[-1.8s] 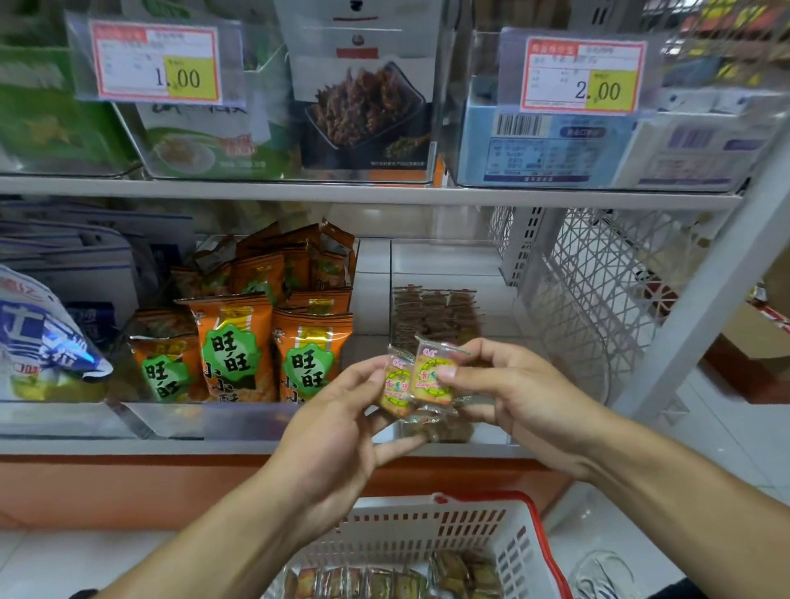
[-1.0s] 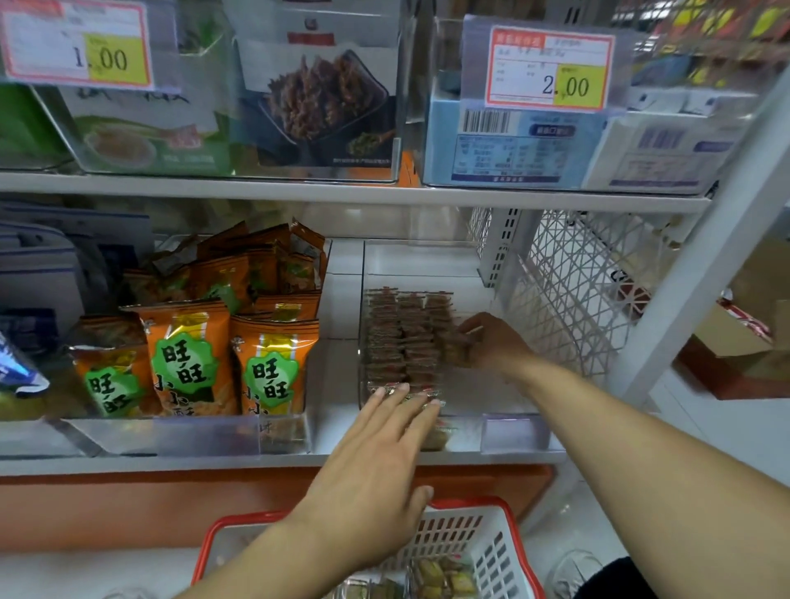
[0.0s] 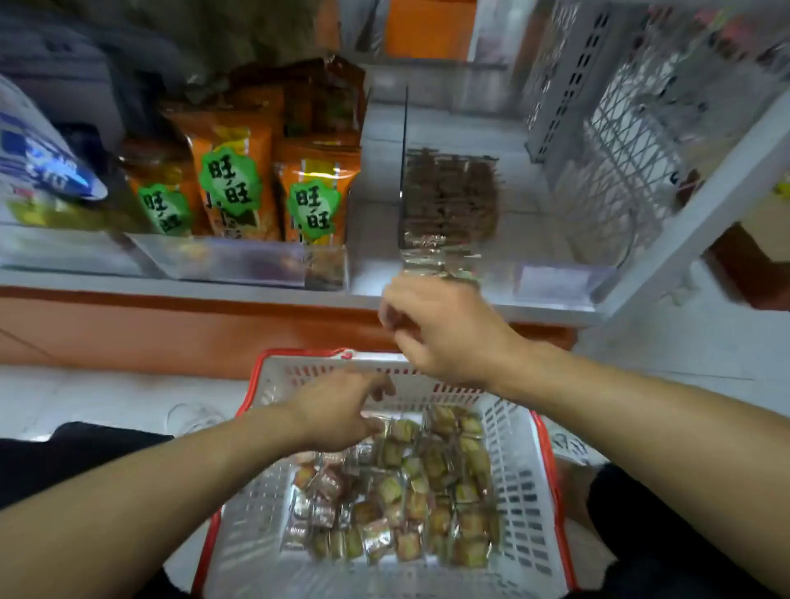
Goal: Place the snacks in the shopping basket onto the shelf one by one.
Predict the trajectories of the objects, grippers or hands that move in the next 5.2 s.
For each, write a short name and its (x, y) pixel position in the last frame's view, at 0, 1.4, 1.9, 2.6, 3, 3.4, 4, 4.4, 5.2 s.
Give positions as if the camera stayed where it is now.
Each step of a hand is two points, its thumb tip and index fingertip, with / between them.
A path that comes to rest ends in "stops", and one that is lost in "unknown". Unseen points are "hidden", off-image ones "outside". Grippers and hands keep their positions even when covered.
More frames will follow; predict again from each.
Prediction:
small wrapped yellow snack packets: hidden (408, 498) (410, 410) (439, 131) (432, 145) (418, 155) (462, 116) (432, 158) (460, 150)
small wrapped orange-yellow snack packets: hidden (389, 529) (380, 442) (373, 204) (379, 231) (372, 234) (388, 243) (375, 240) (375, 235)
left hand: (384, 423)/(392, 387) (378, 544)/(387, 517) (376, 455)/(378, 464) (421, 190)/(459, 216) (423, 249)/(455, 232) (419, 248)/(436, 245) (447, 255)/(451, 242) (435, 220)/(443, 240) (431, 238)/(428, 246)
right hand: (400, 324)/(389, 322) (431, 514)/(419, 501) (407, 426)/(410, 415) (430, 256)/(431, 200) (418, 286)/(425, 185) (416, 289)/(430, 190) (481, 193)/(493, 153) (424, 257)/(424, 213) (468, 206)/(454, 199)

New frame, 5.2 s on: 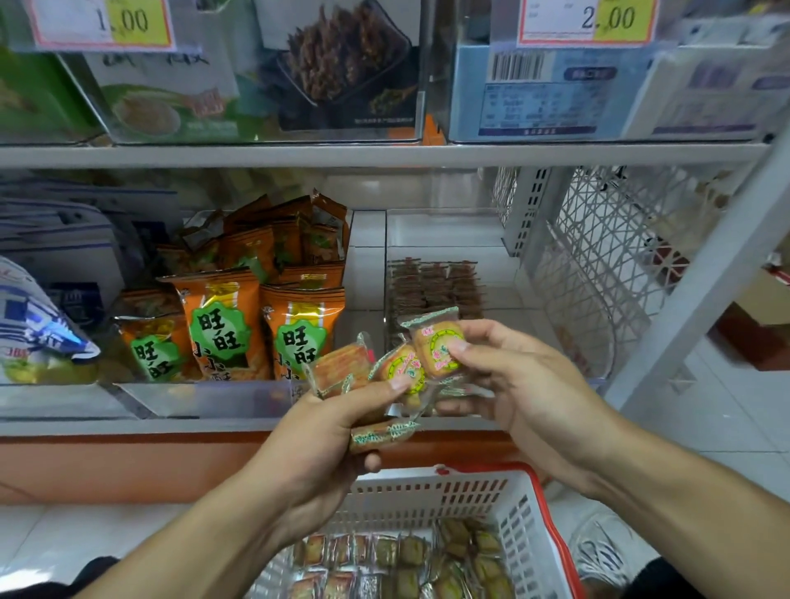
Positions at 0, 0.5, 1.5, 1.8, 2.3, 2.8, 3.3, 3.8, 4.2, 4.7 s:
small wrapped yellow snack packets: (423, 358) (421, 361) (496, 326) (483, 325) (494, 336) (486, 336) (474, 344) hidden hidden hidden
small wrapped orange-yellow snack packets: (358, 393) (356, 388) (413, 398) (417, 398) (415, 397) (420, 402) (421, 406) (426, 388) (431, 377) (428, 413)
left hand: (413, 395)/(412, 396) (401, 365)/(411, 370) (461, 379)/(457, 378) (463, 379)/(466, 382) (463, 381)/(467, 387) (473, 392)/(471, 401) (473, 414)/(464, 407) (452, 445)/(437, 365) (431, 422)/(421, 336) (443, 453)/(438, 326)
right hand: (447, 349)/(433, 339) (438, 368)/(432, 327) (497, 345)/(487, 315) (489, 338)/(472, 314) (514, 341)/(494, 318) (509, 340)/(495, 310) (481, 314)/(482, 282) (437, 412)/(422, 381) (457, 379)/(461, 348) (457, 431)/(429, 376)

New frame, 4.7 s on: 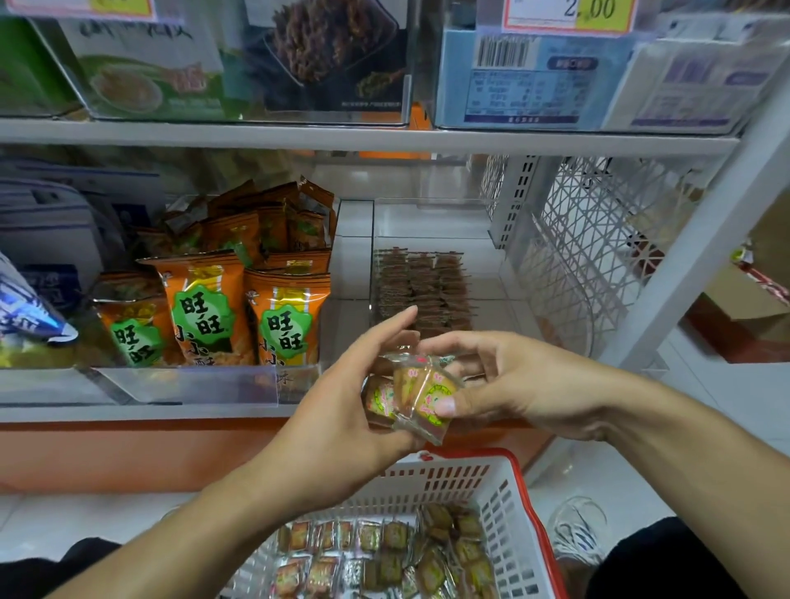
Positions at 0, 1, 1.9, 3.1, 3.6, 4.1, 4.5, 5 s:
small wrapped orange-yellow snack packets: (411, 396) (500, 317) hidden hidden hidden hidden hidden hidden
small wrapped yellow snack packets: hidden hidden hidden hidden hidden (436, 570) (411, 338) (426, 331)
small wrapped orange-yellow snack packets: hidden hidden hidden hidden hidden (386, 552) (396, 430) (380, 405)
left hand: (425, 435)/(421, 311) (436, 431)/(443, 336) (439, 444)/(445, 348) outside outside (395, 563)/(380, 577) (404, 418)/(438, 412) (410, 397)/(423, 380)
right hand: (439, 414)/(412, 361) (477, 334)/(492, 304) (461, 352)/(459, 306) outside outside (445, 573)/(445, 552) (416, 350)/(398, 342) (428, 315)/(400, 321)

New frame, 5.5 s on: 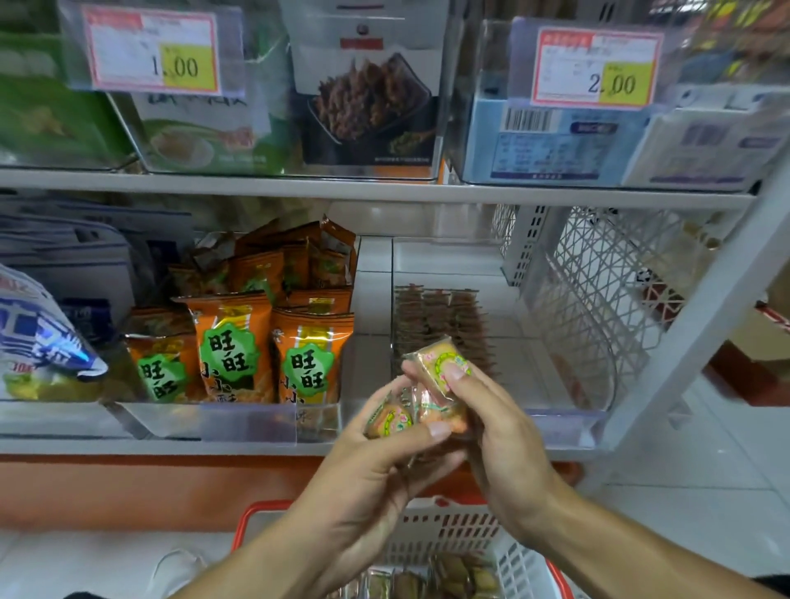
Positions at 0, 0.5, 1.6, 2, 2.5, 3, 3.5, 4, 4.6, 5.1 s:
small wrapped yellow snack packets: (439, 377) (435, 384) (450, 406) (438, 409) (445, 404) (436, 443) (467, 400) (433, 415) (435, 398) (511, 375)
small wrapped orange-yellow snack packets: (393, 420) (368, 399) (383, 394) (382, 403) (364, 395) (390, 452) (387, 414) (367, 406) (374, 418) (411, 422)
left hand: (454, 449)/(438, 386) (417, 410)/(395, 385) (414, 403)/(408, 381) (414, 417)/(401, 388) (392, 404)/(379, 370) (397, 385)/(422, 397) (390, 408)/(397, 408) (384, 388)/(386, 391) (402, 406)/(407, 379) (425, 405)/(414, 370)
right hand: (444, 367)/(414, 365) (438, 390)/(429, 373) (443, 419)/(425, 379) (435, 420)/(409, 402) (438, 409)/(421, 390) (441, 473)/(406, 413) (468, 421)/(445, 368) (424, 429)/(417, 388) (436, 404)/(428, 358) (509, 397)/(490, 365)

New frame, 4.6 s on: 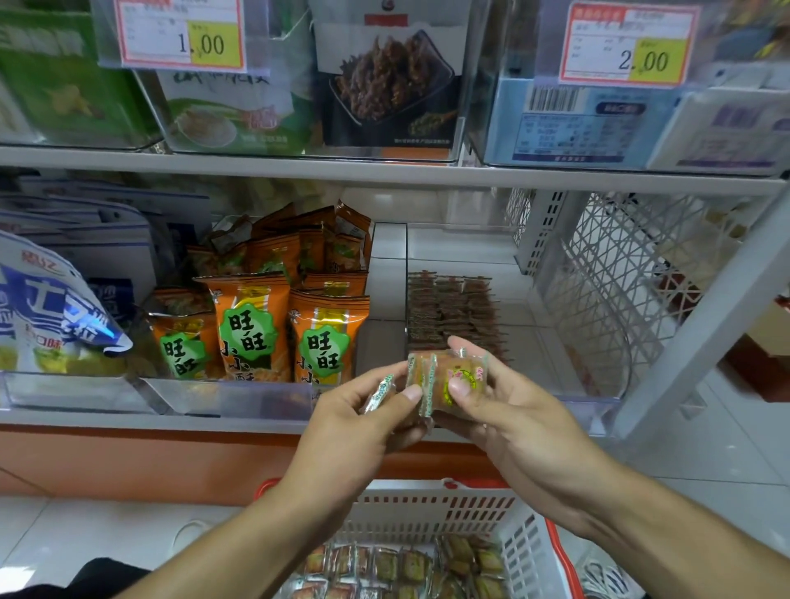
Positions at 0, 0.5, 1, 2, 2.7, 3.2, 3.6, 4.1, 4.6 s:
small wrapped yellow snack packets: (449, 380) (523, 361) (509, 377) hidden hidden hidden hidden hidden hidden
small wrapped orange-yellow snack packets: (389, 398) (425, 403) (435, 409) (441, 416) (403, 400) (423, 430) (429, 427) (448, 445) (452, 454)
left hand: (416, 388)/(421, 361) (438, 387)/(428, 353) (445, 396)/(437, 370) (450, 406)/(417, 370) (379, 320)/(448, 379) (425, 342)/(472, 407) (417, 336)/(489, 421) (480, 493)/(494, 491) (450, 507)/(481, 464)
right hand: (451, 385)/(442, 342) (521, 382)/(503, 350) (523, 388)/(498, 366) (507, 392)/(514, 397) (445, 407)/(456, 388) (431, 424)/(434, 377) (447, 415)/(424, 361) (450, 448)/(421, 393) (465, 472)/(423, 397)

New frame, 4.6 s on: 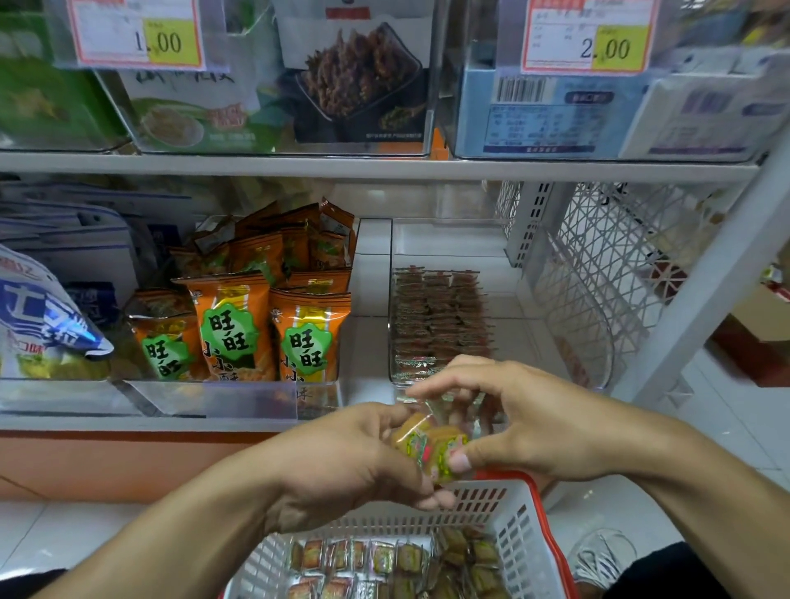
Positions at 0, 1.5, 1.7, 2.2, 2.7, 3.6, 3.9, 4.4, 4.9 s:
small wrapped orange-yellow snack packets: (431, 447) (498, 302) (490, 295) (486, 292) (479, 293) stops
small clear-wrapped snack packets: hidden hidden hidden hidden hidden hidden hidden (452, 555) (464, 379)
small clear-wrapped snack packets: hidden hidden hidden hidden hidden hidden hidden (398, 590) (430, 483)
left hand: (430, 499)/(462, 457) (481, 424)/(479, 366) (482, 428)/(479, 372) (489, 429)/(485, 364) (453, 538)/(451, 515) outside/(380, 562) (419, 596)/(401, 572) (395, 588)/(400, 588) (433, 452)/(465, 463)
right hand: (444, 464)/(403, 392) (496, 306)/(502, 298) (494, 294)/(499, 269) (485, 289)/(493, 273) (456, 366)/(436, 369) outside/(466, 559) outside/(466, 570) (466, 583)/(448, 572) (431, 423)/(440, 393)

